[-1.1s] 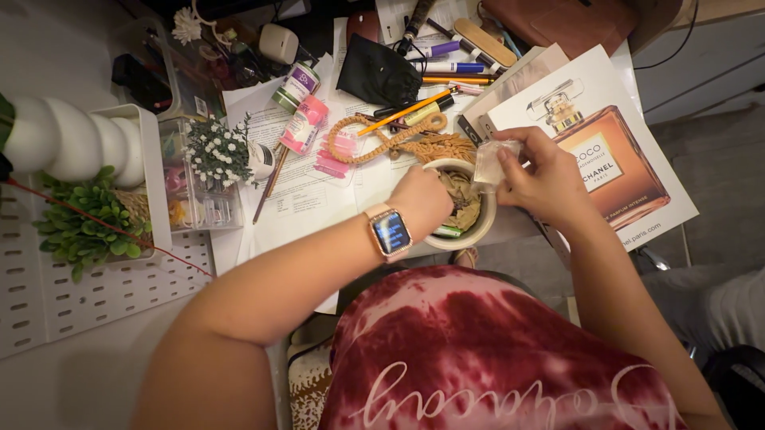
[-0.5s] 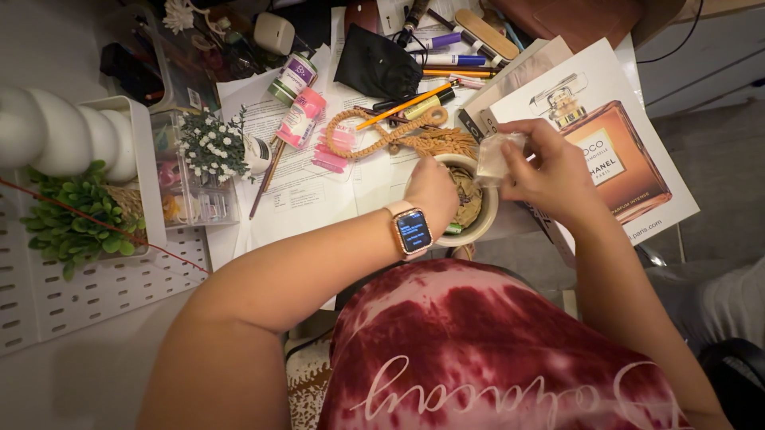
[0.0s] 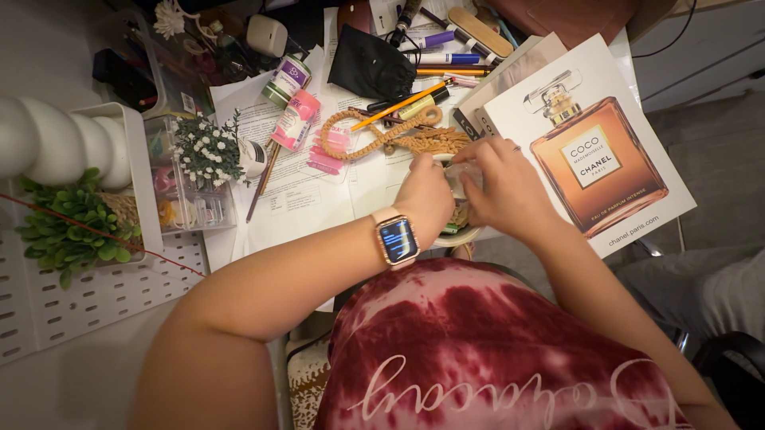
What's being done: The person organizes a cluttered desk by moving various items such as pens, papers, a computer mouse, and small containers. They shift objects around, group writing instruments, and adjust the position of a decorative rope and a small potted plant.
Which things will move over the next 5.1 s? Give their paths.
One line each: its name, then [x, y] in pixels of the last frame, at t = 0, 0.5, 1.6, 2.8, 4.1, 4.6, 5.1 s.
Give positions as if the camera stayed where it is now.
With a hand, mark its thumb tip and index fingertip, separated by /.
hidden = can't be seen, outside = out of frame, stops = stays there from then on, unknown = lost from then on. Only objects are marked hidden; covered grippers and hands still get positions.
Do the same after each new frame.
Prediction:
small clear plastic packet: [463, 178] hidden hidden hidden [431, 187] stops
bunch of green and black batteries: [451, 227] [442, 232] [404, 172] [272, 208] [217, 210] [212, 212] hidden
small clear plastic drawer: [213, 209] [213, 209] [213, 209] [214, 191] [201, 215] [196, 210] [202, 213]
left hand: [430, 212]/[429, 207] [420, 219]/[418, 219] [411, 168]/[407, 152] [219, 209]/[229, 205] [233, 223]/[245, 225] [234, 217]/[235, 209] [290, 202]/[287, 189]
right hand: [465, 177]/[461, 158] [440, 244]/[438, 223] [426, 188]/[414, 136] [269, 239]/[250, 212] [216, 217]/[187, 203] [246, 216]/[223, 207] [415, 141]/[402, 127]

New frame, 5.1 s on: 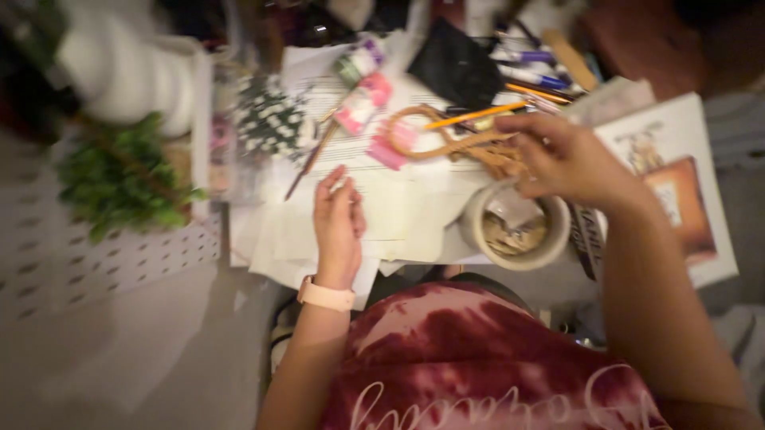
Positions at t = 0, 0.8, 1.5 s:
small clear plastic packet: [514, 209] [598, 156] hidden
left hand: [350, 184]/[345, 170] [508, 245]/[514, 232] [495, 198]/[502, 178]
right hand: [510, 149]/[494, 132] [599, 168]/[614, 158] [509, 222]/[492, 207]

